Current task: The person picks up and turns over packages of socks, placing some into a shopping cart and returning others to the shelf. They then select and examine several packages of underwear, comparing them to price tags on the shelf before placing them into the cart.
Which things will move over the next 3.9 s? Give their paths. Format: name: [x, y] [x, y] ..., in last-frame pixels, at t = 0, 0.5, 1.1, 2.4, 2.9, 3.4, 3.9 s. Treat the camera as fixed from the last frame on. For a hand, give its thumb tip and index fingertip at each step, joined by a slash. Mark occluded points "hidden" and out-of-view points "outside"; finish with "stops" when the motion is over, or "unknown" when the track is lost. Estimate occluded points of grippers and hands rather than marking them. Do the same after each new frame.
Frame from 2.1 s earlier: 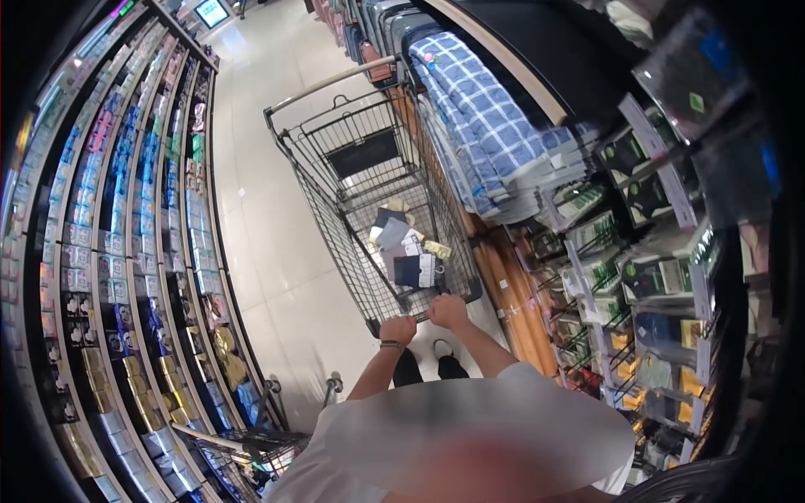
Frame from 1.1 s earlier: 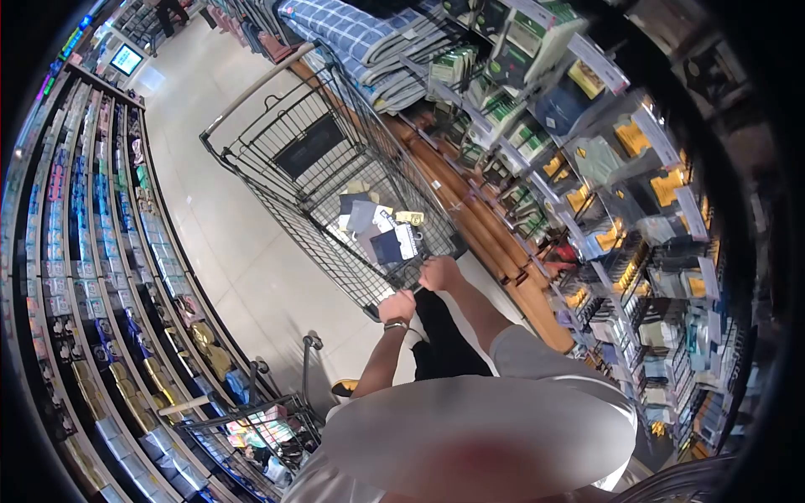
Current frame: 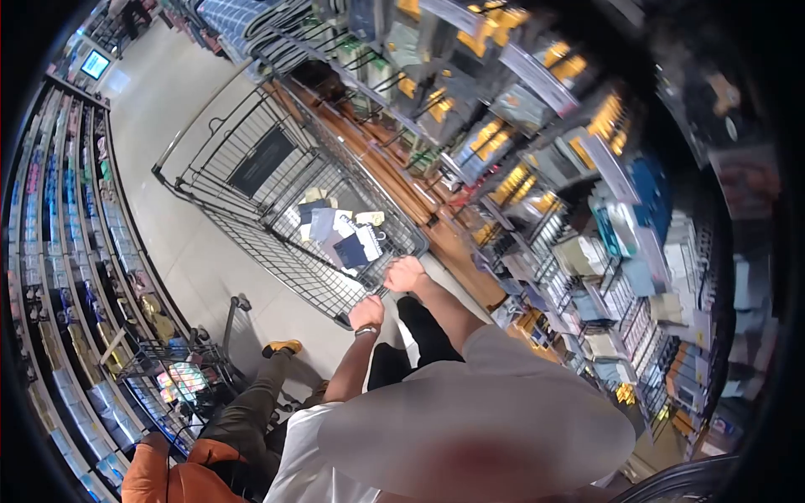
wire shopping cart: [302, 207] [349, 232] [389, 280] [454, 357] [456, 374] [473, 384] [472, 382]
navy BANMAQIANG underwear pack: [357, 248] [357, 248] [357, 248] [357, 248] [357, 248] [517, 407] [515, 425]
left hand: [372, 295]/[371, 307] [418, 348]/[409, 341] [464, 403]/[453, 404] [478, 434]/[473, 432] [501, 421]/[501, 418] [523, 397]/[525, 389] [516, 422]/[520, 416]
right hand: [387, 281]/[394, 276] [439, 338]/[462, 323] [479, 388]/[474, 389] [543, 439]/[538, 441] [549, 441]/[552, 440] [547, 441]/[548, 443] [548, 443]/[548, 446]

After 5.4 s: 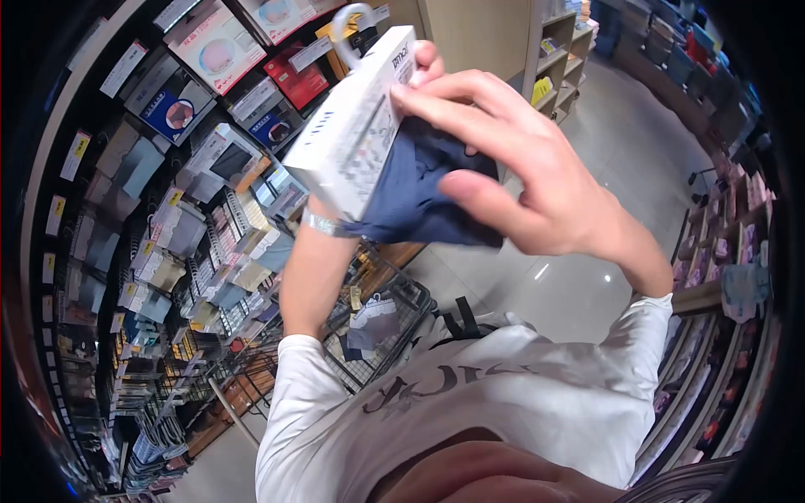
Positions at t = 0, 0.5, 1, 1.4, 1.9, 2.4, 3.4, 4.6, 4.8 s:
navy BANMAQIANG underwear pack: [392, 157] [388, 233] [395, 232] [441, 292] [376, 330] [361, 368] [351, 381] [353, 376] [363, 377]
left hand: [395, 56]/[422, 65] [445, 43]/[477, 59] [441, 52]/[481, 68] [392, 289]/[392, 287] [361, 329]/[358, 330] [342, 366]/[345, 365] [344, 384]/[351, 384] [349, 379]/[357, 380] [354, 378]/[362, 379]
right hand: [451, 176]/[418, 102] [486, 217]/[466, 170] [505, 219]/[491, 156] [449, 288]/[444, 286] [385, 322]/[382, 321] [364, 349]/[363, 355] [345, 367]/[345, 373] [343, 364]/[345, 371] [360, 366]/[359, 373]

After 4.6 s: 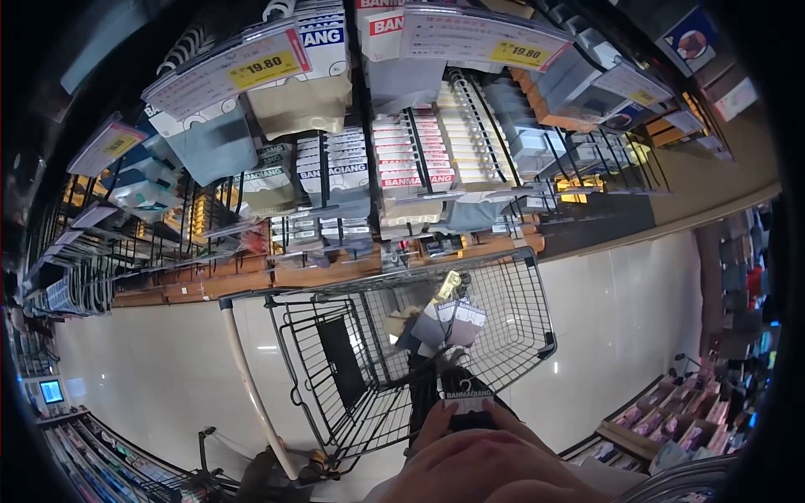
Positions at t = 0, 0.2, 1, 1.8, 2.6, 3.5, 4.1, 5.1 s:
wire shopping cart: [396, 352] [396, 352] [404, 349] [374, 352] [368, 349] [371, 351] [353, 360] [353, 349]
navy BANMAQIANG underwear pack: [469, 407] [471, 408] [490, 379] [474, 366] [464, 355] [462, 359] [439, 368] [527, 410]
left hand: [455, 404]/[454, 405] [458, 404]/[456, 404] [431, 414]/[427, 415] [397, 425]/[396, 422] [394, 418]/[393, 417] [393, 420]/[391, 418] [370, 429]/[370, 429] [517, 425]/[525, 393]
right hand: [484, 399]/[472, 403] [485, 401]/[473, 404] [503, 366]/[507, 364] [484, 366]/[489, 367] [473, 357]/[479, 359] [471, 361]/[476, 363] [447, 372]/[454, 373] [542, 417]/[532, 393]

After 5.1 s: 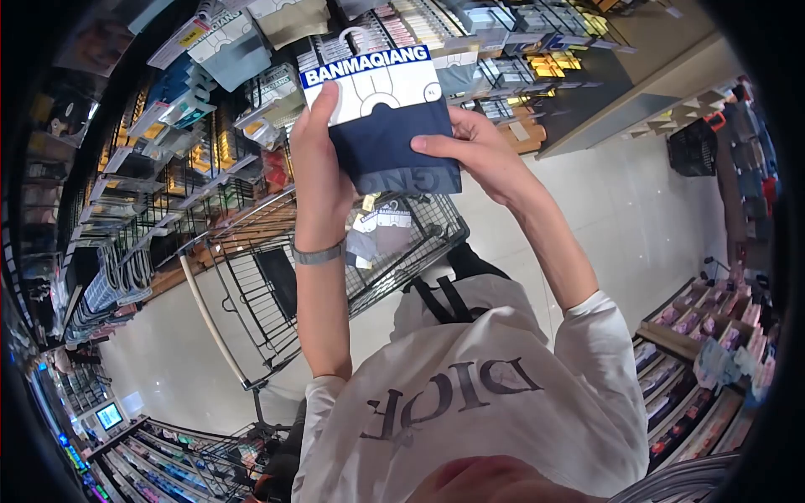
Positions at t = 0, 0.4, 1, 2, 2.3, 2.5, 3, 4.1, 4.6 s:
navy BANMAQIANG underwear pack: [384, 119] [380, 95] [333, 131] [371, 102] [384, 91] [387, 89] [393, 93] [374, 62] [369, 46]
left hand: [329, 83]/[360, 82] [330, 57]/[344, 63] [293, 115]/[307, 120] [334, 91]/[351, 94] [350, 80]/[367, 85] [354, 78]/[369, 82] [361, 82]/[375, 86] [310, 64]/[323, 63] [307, 43]/[323, 47]
right hand: [417, 139]/[406, 125] [433, 106]/[426, 111] [428, 56]/[427, 57] [430, 57]/[430, 58] [430, 57]/[431, 58] [431, 57]/[431, 57] [430, 56]/[429, 58] outside outside

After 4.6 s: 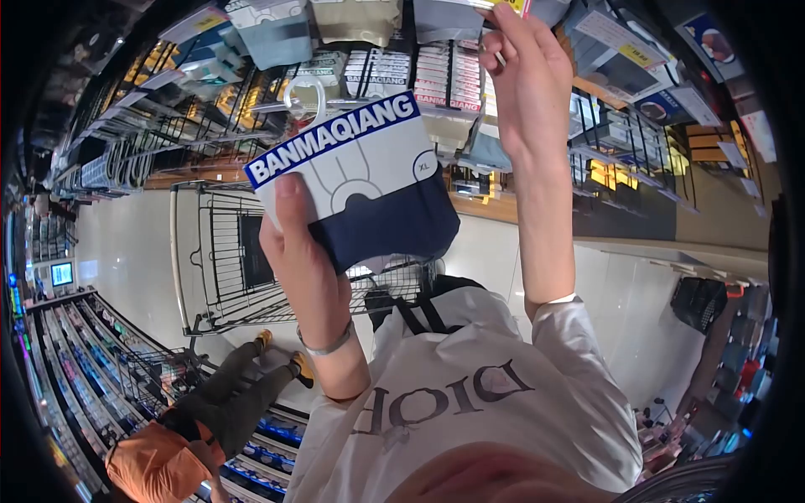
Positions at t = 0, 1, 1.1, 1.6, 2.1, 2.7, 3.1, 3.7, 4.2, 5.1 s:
navy BANMAQIANG underwear pack: [361, 186] [610, 308] [626, 315] [657, 352] [662, 352] [661, 354] [661, 336] [675, 359] [677, 372] [677, 388]
left hand: [278, 181]/[311, 159] [597, 316]/[595, 242] [618, 322]/[615, 248] [657, 379]/[664, 291] [650, 361]/[670, 288] [620, 363]/[650, 345] [598, 342]/[618, 322] [624, 343]/[660, 306] [638, 356]/[681, 322] [649, 400]/[679, 376]
right hand: [504, 12]/[490, 10] [689, 269]/[663, 264] [699, 284]/[674, 272] [723, 323]/[705, 298] [729, 328]/[712, 302] [730, 328]/[713, 300] [729, 319]/[714, 287] [734, 344]/[719, 329] [731, 359]/[718, 346] [730, 362]/[718, 343]

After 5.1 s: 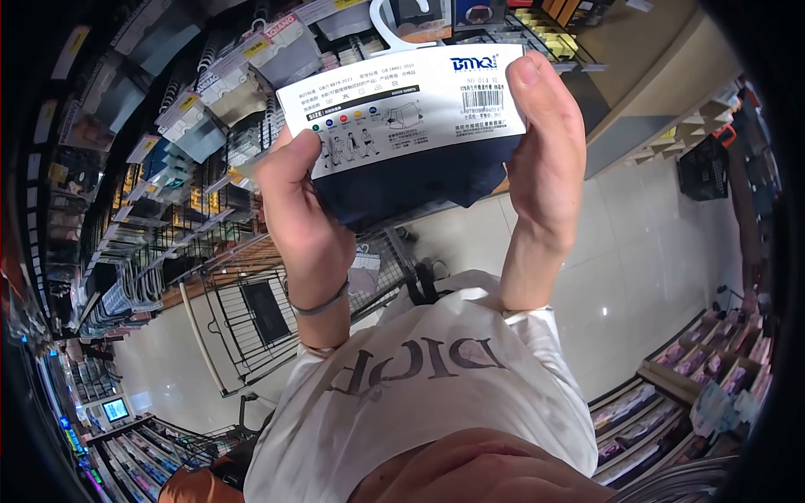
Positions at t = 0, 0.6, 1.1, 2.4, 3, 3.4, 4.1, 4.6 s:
navy BANMAQIANG underwear pack: [405, 132] [406, 135] [383, 136] [321, 287] [328, 295] [249, 231] [225, 154] [224, 106]
left hand: [292, 153]/[306, 119] [282, 155]/[317, 122] [275, 149]/[320, 119] [302, 277]/[310, 276] [311, 286]/[317, 286] [266, 253]/[243, 219] [202, 156]/[211, 147] [198, 111]/[204, 103]
right hand: [521, 59]/[487, 68] [523, 60]/[492, 73] [480, 67]/[463, 88] [332, 255]/[332, 263] [337, 269]/[341, 275] [252, 225]/[261, 212] [224, 140]/[231, 135] [219, 95]/[233, 86]

